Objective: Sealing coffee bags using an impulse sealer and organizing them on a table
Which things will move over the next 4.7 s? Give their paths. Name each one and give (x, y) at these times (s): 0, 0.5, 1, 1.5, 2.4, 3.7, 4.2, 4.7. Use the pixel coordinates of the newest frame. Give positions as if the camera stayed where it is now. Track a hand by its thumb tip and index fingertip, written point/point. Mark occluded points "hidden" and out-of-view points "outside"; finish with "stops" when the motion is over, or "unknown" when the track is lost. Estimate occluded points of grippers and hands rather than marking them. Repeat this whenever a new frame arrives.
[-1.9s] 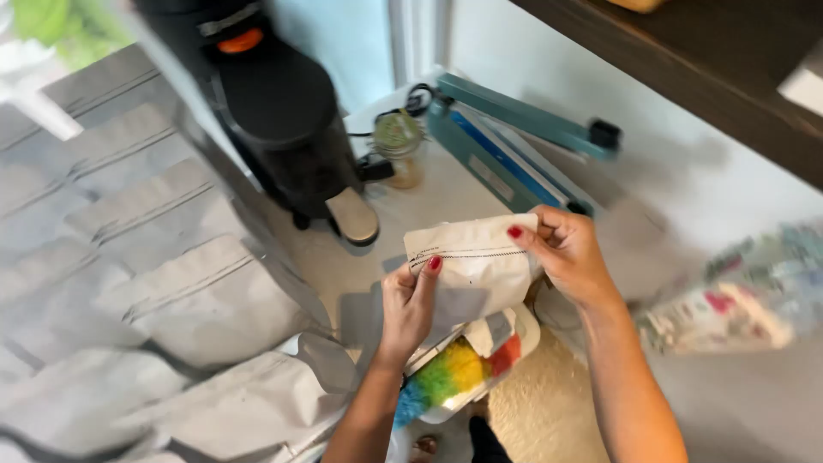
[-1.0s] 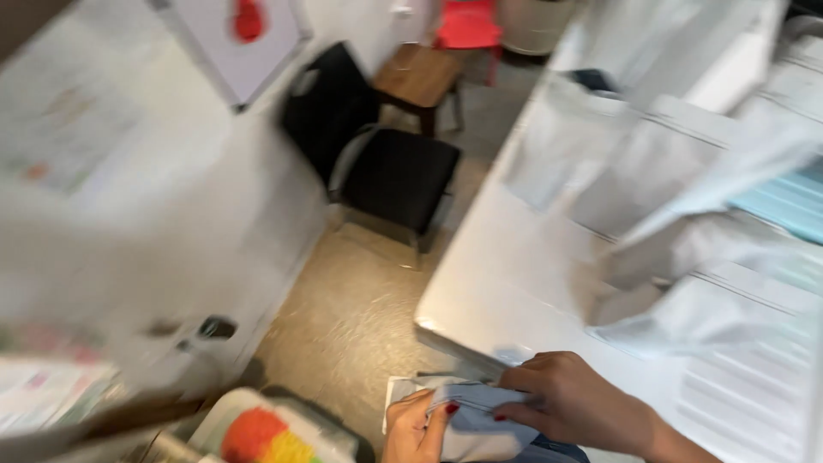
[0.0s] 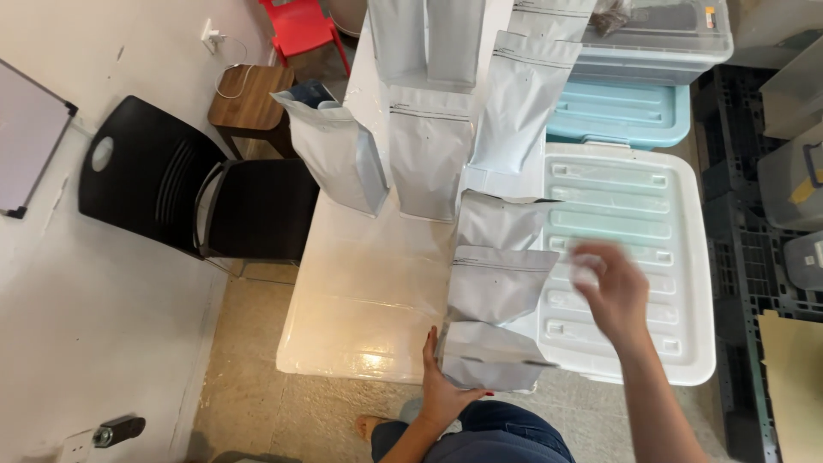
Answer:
white coffee bag: (492, 359) (496, 348) (517, 287) (521, 257) stops
white coffee bag: (499, 284) (499, 284) (518, 216) (518, 188) (519, 192) (519, 192) (519, 192) (529, 196)
white coffee bag: (502, 221) (495, 225) (522, 165) (526, 130) (525, 144) (544, 135) stops
white coffee bag: (518, 103) (518, 103) (518, 103) (518, 103) (543, 86) (549, 76) stops
left hand: (491, 391)/(428, 330) (478, 383)/(440, 307) (500, 321)/(465, 251) (506, 287)/(478, 225) (507, 287)/(470, 229) (506, 291)/(473, 232) (460, 225)/(455, 204) (496, 173)/(494, 197)
right hand: (573, 275)/(580, 252) (530, 208)/(523, 204) (555, 147)/(553, 158) (602, 97)/(586, 97) (574, 62)/(572, 74) (574, 118)/(570, 122) (583, 172)/(562, 165) (583, 189)/(559, 182)

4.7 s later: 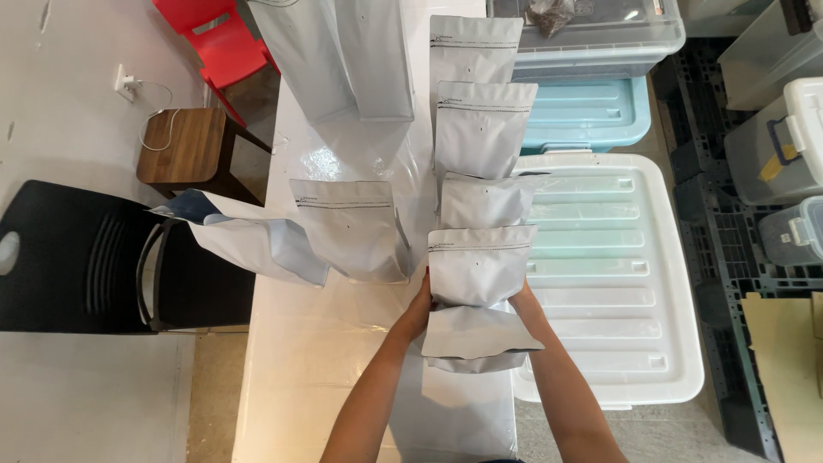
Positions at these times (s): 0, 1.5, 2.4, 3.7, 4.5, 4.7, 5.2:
white coffee bag: (476, 338) (495, 343) (499, 340) (484, 334) stops
white coffee bag: (377, 58) (377, 58) (377, 58) (371, 49) (229, 65) (155, 190) (365, 314)
left hand: (433, 259)/(442, 269) (487, 374)/(423, 332) (496, 361)/(431, 326) (357, 210)/(353, 186) (318, 174)/(151, 163) (248, 268)/(52, 292) (370, 372)/(336, 328)
right hand: (540, 244)/(514, 231) (573, 180)/(557, 161) (508, 52)/(504, 53) (387, 47)/(381, 52) outside (80, 112)/(201, 171) (360, 362)/(366, 369)

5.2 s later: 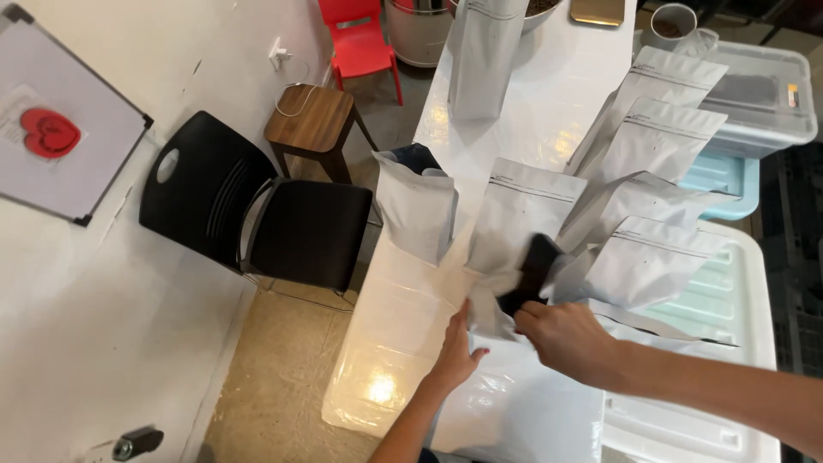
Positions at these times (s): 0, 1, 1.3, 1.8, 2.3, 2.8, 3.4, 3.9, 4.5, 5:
white coffee bag: (508, 293) (534, 291) stops
white coffee bag: (486, 58) (477, 38) (458, 75) (382, 190) (410, 216) (422, 196) stops
white coffee bag: hidden outside outside outside outside outside (259, 21) (122, 277) (356, 428) outside
white coffee bag: (415, 203) (432, 218) (424, 244) hidden hidden hidden hidden (421, 301) stops
left hand: (488, 350)/(466, 301) (416, 203)/(420, 206) (420, 245)/(421, 241) (357, 233)/(348, 214) (376, 245)/(394, 236) (386, 257)/(399, 249) (368, 256)/(377, 250) (344, 350)/(355, 347) (359, 415)/(369, 405) (457, 455)/(420, 420)
right hand: (529, 325)/(535, 332) (493, 51)/(505, 29) (463, 101)/(473, 103) (410, 248)/(410, 250) outside outside (359, 40)/(352, 40) (166, 231)/(167, 238) (418, 390)/(427, 390) outside

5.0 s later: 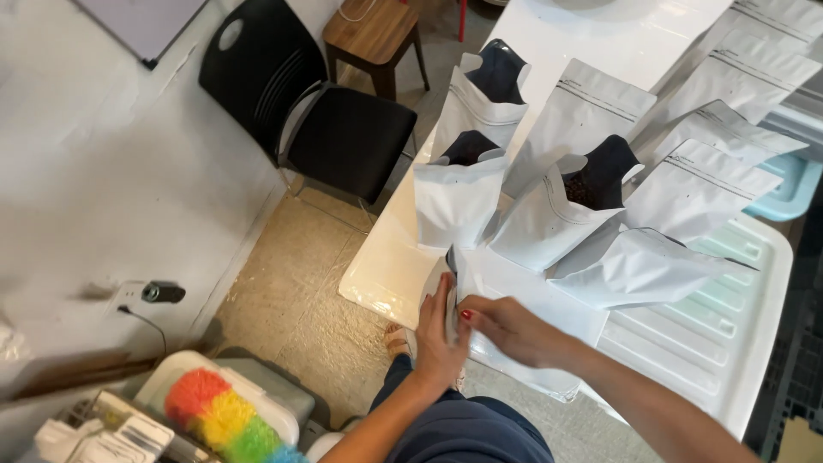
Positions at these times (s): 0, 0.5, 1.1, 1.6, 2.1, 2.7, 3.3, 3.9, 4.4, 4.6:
white coffee bag: (450, 298) (382, 362) outside outside outside outside outside outside outside outside
left hand: (468, 312)/(443, 274) (382, 320)/(389, 323) outside outside outside outside outside outside outside outside
right hand: (467, 318)/(462, 335) (396, 320)/(399, 313) outside outside outside outside outside outside outside outside

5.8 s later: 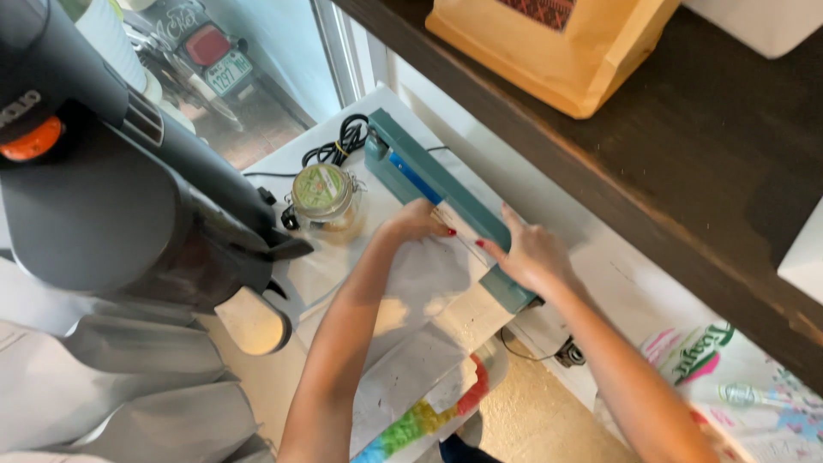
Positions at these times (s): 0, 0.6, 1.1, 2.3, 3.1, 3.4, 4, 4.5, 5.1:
white coffee bag: (418, 283) (386, 276) (375, 341) (428, 278) (428, 280) (428, 283) stops
left hand: (458, 237)/(447, 218) (393, 228)/(377, 209) (419, 352)/(335, 277) (447, 224)/(441, 231) stops
right hand: (483, 242)/(506, 212) (505, 254)/(514, 225) (421, 358)/(412, 337) (465, 257)/(459, 262) (539, 195)/(528, 192) (488, 231)/(502, 203) (480, 248)/(502, 216) (483, 248)/(504, 221) (484, 237)/(504, 214)

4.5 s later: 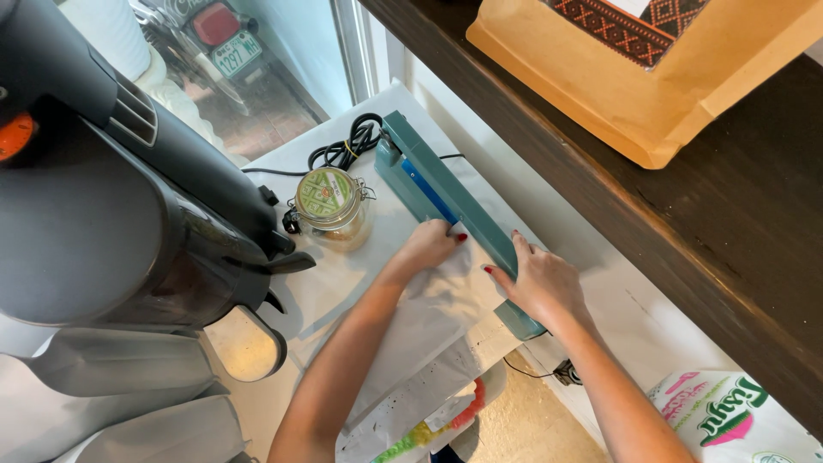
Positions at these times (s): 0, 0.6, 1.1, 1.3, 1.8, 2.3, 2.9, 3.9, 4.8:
white coffee bag: (431, 302) (430, 300) (443, 378) (398, 448) (329, 435) outside outside outside outside
teal impulse sealer: (457, 219) (463, 220) (479, 232) (479, 232) (479, 232) (479, 232) (479, 232) hidden hidden
left hand: (464, 235)/(450, 242) (459, 234)/(448, 239) (470, 313)/(474, 325) (429, 363)/(449, 350) (312, 405)/(316, 432) outside/(303, 447) outside outside outside
right hand: (494, 268)/(518, 240) (498, 261)/(520, 236) (554, 307)/(530, 278) (441, 419)/(439, 415) (317, 383)/(323, 364) (312, 453)/(312, 459) outside outside outside

